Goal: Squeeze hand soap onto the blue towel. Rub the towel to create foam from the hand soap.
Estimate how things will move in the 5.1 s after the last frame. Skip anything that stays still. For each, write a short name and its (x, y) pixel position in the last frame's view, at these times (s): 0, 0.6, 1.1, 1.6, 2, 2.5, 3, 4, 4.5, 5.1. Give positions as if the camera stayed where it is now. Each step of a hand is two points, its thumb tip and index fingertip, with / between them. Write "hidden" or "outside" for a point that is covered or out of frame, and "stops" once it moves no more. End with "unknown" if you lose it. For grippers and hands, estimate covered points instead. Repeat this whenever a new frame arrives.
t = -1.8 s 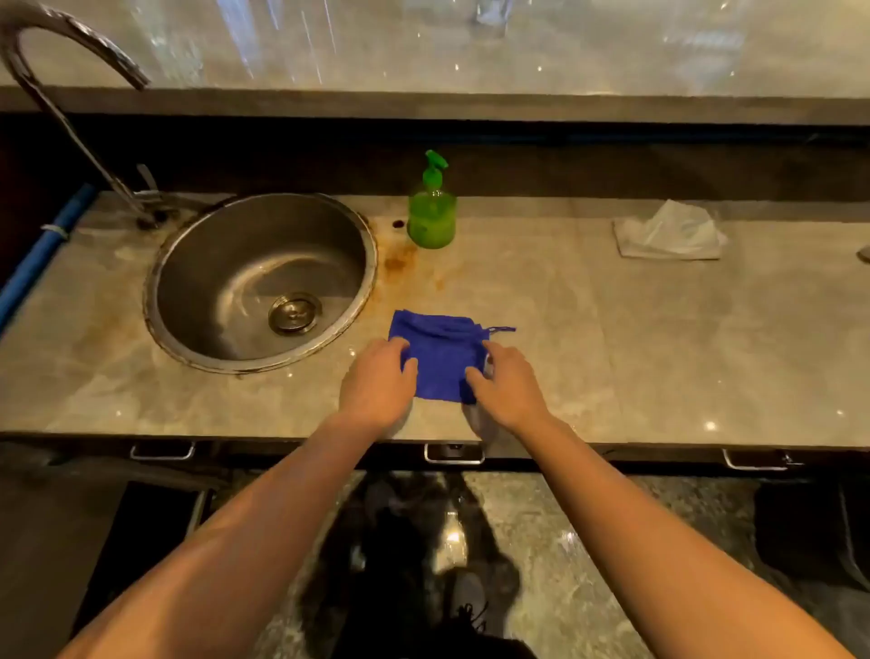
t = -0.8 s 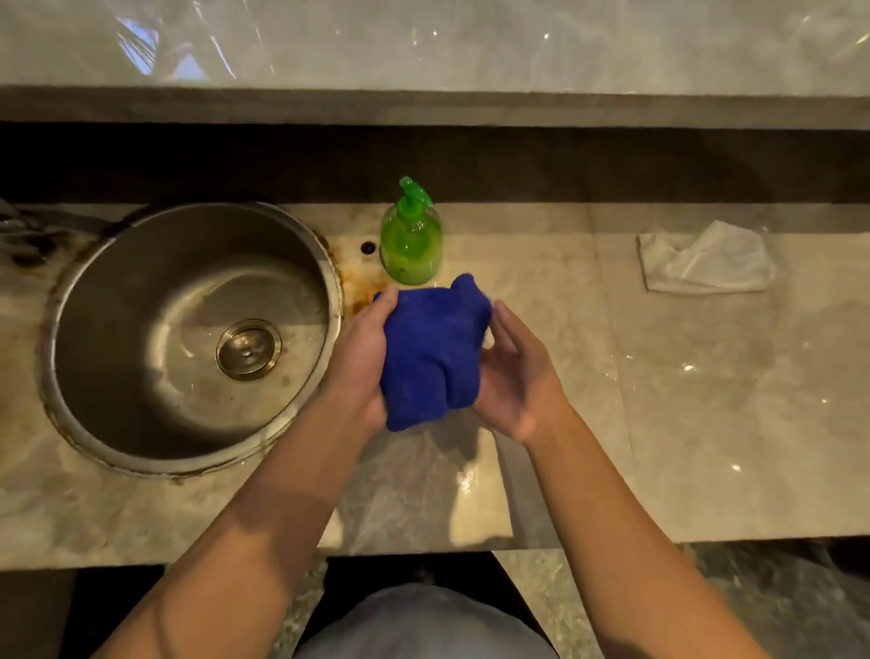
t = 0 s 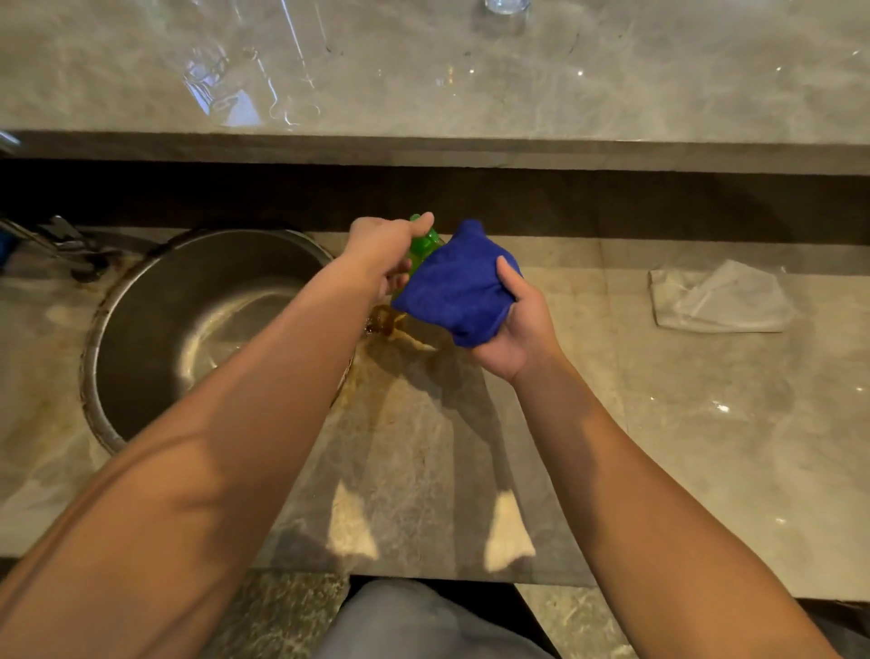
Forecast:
blue towel: (461, 285) (456, 287) (432, 309) (77, 426) outside outside outside outside outside outside
left hand: (433, 217)/(414, 229) (414, 214)/(406, 239) (370, 251)/(393, 266) (1, 345)/(50, 409) outside outside outside outside outside outside
right hand: (488, 261)/(461, 262) (489, 256)/(453, 256) (489, 271)/(430, 264) outside/(62, 362) outside outside outside outside outside outside

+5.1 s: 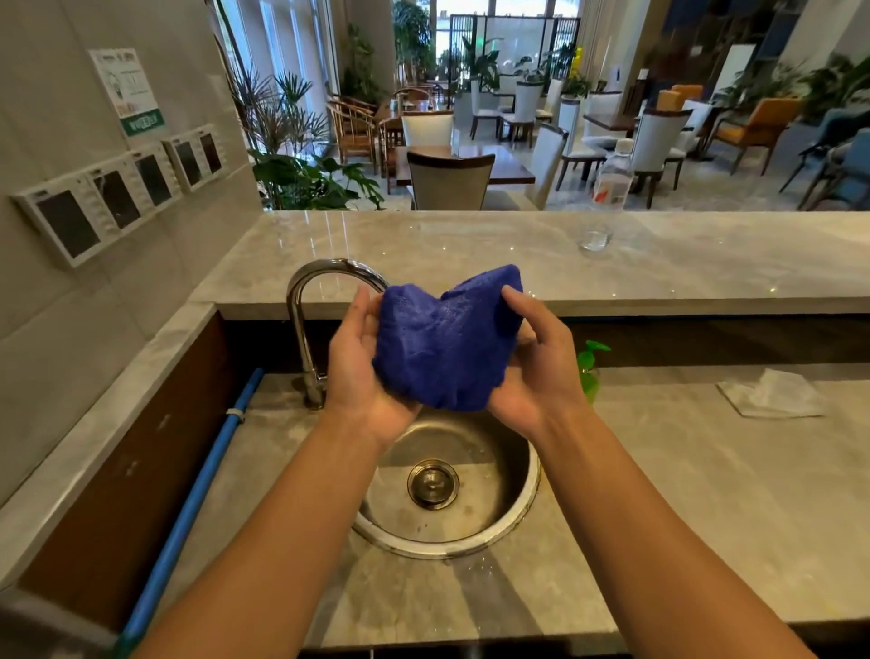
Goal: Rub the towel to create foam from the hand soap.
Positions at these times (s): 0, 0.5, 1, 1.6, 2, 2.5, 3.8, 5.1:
blue towel: (446, 342) (457, 325) (442, 334) (446, 346) (459, 354) (604, 386) (679, 438) (396, 377)
left hand: (373, 287)/(416, 293) (422, 267)/(447, 312) (401, 261)/(416, 317) (412, 311)/(426, 365) (432, 320)/(453, 374) (569, 316)/(584, 381) (639, 354)/(645, 386) (374, 302)/(384, 339)
right hand: (490, 293)/(467, 290) (461, 262)/(446, 305) (440, 272)/(437, 311) (437, 271)/(437, 303) (451, 288)/(454, 323) (597, 313)/(608, 349) (703, 409)/(679, 393) (422, 321)/(407, 360)

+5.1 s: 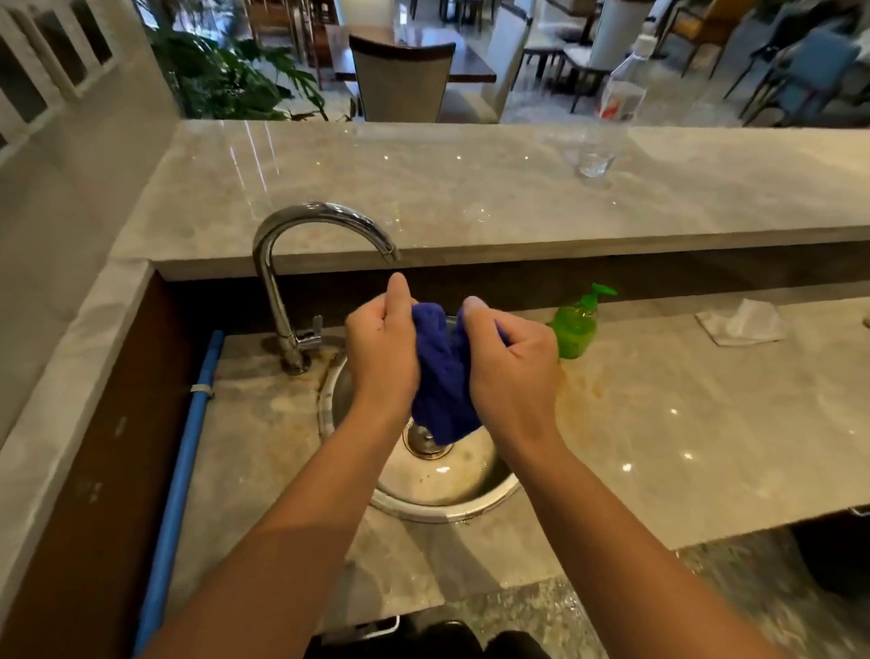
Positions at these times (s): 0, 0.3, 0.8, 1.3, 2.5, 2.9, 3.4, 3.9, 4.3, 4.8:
blue towel: (442, 374) (484, 353) (523, 335) (510, 336) (535, 323) (519, 325) (541, 310) (564, 294) (571, 304) (592, 318)
left hand: (397, 274)/(417, 325) (416, 273)/(445, 316) (452, 262)/(479, 303) (430, 265)/(465, 303) (508, 211)/(531, 256) (511, 222)/(526, 252) (480, 241)/(492, 265) (491, 211)/(512, 237) (523, 219)/(554, 251) (534, 224)/(574, 265)
right hand: (469, 302)/(463, 359) (541, 277)/(531, 328) (586, 263)/(574, 311) (580, 265)/(561, 310) (550, 258)/(544, 315) (540, 258)/(540, 315) (628, 213)/(599, 254) (653, 219)/(617, 267) (602, 235)/(590, 274) (643, 237)/(618, 286)

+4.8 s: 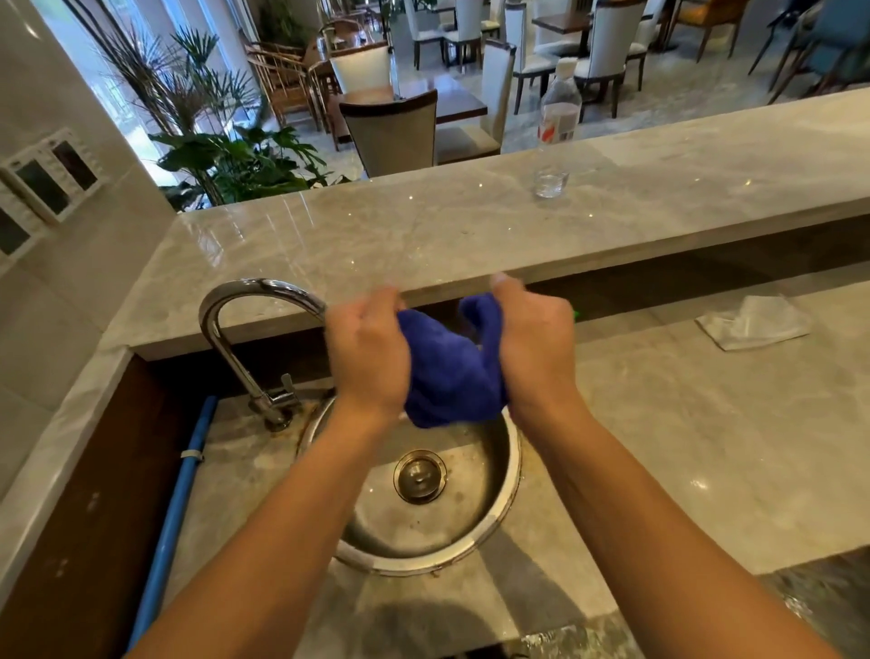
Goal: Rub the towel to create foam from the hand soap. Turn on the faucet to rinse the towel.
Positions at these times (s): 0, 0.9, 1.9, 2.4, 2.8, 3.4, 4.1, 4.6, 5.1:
blue towel: (453, 367) (519, 381) (504, 428) (413, 417) (370, 399) (356, 374) (353, 369) (347, 372) (348, 364)
left hand: (384, 283)/(400, 324) (474, 283)/(502, 316) (450, 382)/(470, 417) (386, 373)/(397, 410) (293, 366)/(276, 348) (304, 390)/(293, 371) (306, 402)/(298, 381) (334, 353)/(344, 364) (320, 352)/(325, 345)
right hand: (502, 277)/(483, 330) (516, 306)/(537, 357) (502, 355)/(497, 375) (425, 390)/(391, 393) (373, 367)/(354, 383) (355, 350)/(351, 354) (352, 349)/(355, 343) (347, 344)/(334, 343) (353, 351)/(366, 329)

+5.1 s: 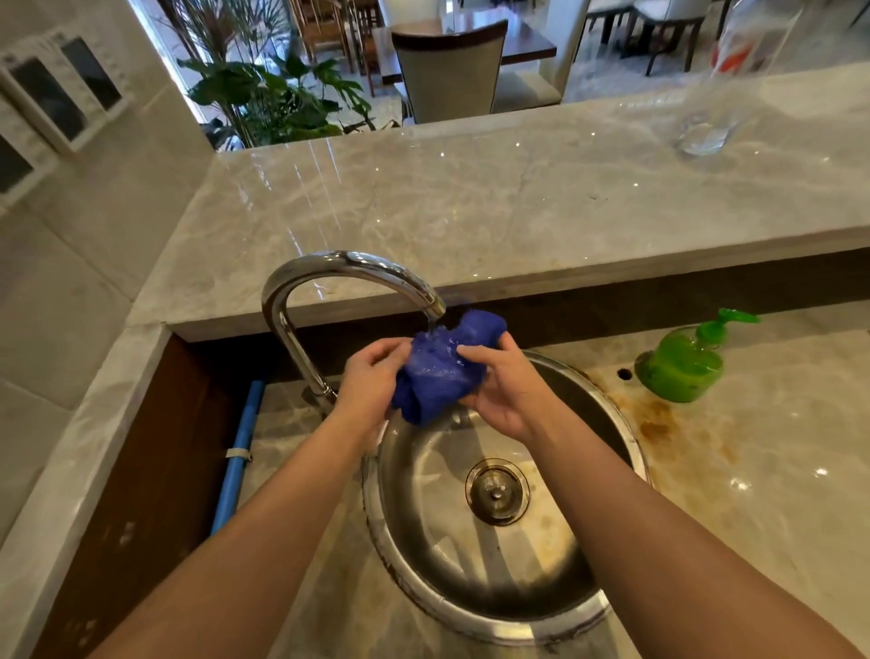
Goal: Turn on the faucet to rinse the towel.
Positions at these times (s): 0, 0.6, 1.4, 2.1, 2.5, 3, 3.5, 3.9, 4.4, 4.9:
blue towel: (443, 367) (428, 379) (462, 380) (485, 387) (464, 349) (453, 385) (466, 387) (476, 366) (471, 397) (448, 361)
left hand: (406, 348)/(413, 338) (372, 402)/(374, 382) (443, 347)/(445, 355) (478, 341)/(486, 364) (455, 341)/(475, 356) (456, 348)/(469, 356) (435, 353)/(446, 358) (427, 347)/(442, 337) (456, 340)/(473, 332) (432, 348)/(445, 374)
right hand: (454, 352)/(465, 321) (434, 361)/(442, 330) (473, 369)/(476, 349) (494, 347)/(494, 349) (434, 330)/(439, 358) (440, 351)/(442, 370) (506, 338)/(488, 357) (521, 322)/(498, 319) (485, 379)/(458, 392) (419, 349)/(431, 373)

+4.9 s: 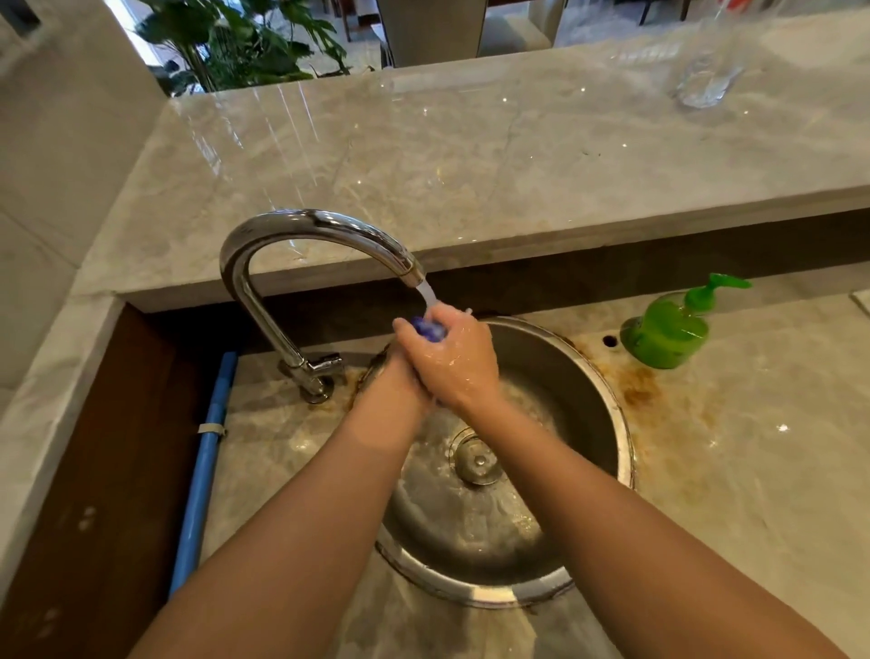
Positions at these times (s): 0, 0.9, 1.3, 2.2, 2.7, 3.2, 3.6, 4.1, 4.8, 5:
blue towel: (430, 330) (438, 347) (442, 359) (442, 337) (448, 360) (449, 341) (436, 341) (433, 339) (451, 366) (453, 354)
left hand: (413, 316)/(427, 343) (422, 307)/(445, 313) (446, 310)/(461, 319) (432, 318)/(440, 286) (413, 305)/(414, 291) (430, 288)/(443, 290) unknown
right hand: (398, 319)/(411, 343) (423, 308)/(416, 309) (450, 291)/(444, 322) (462, 331)/(436, 334) (497, 368)/(487, 375) (455, 300)/(435, 305) (397, 301)/(408, 284) (432, 307)/(419, 321) (489, 300)/(467, 309) (482, 319)/(463, 326)

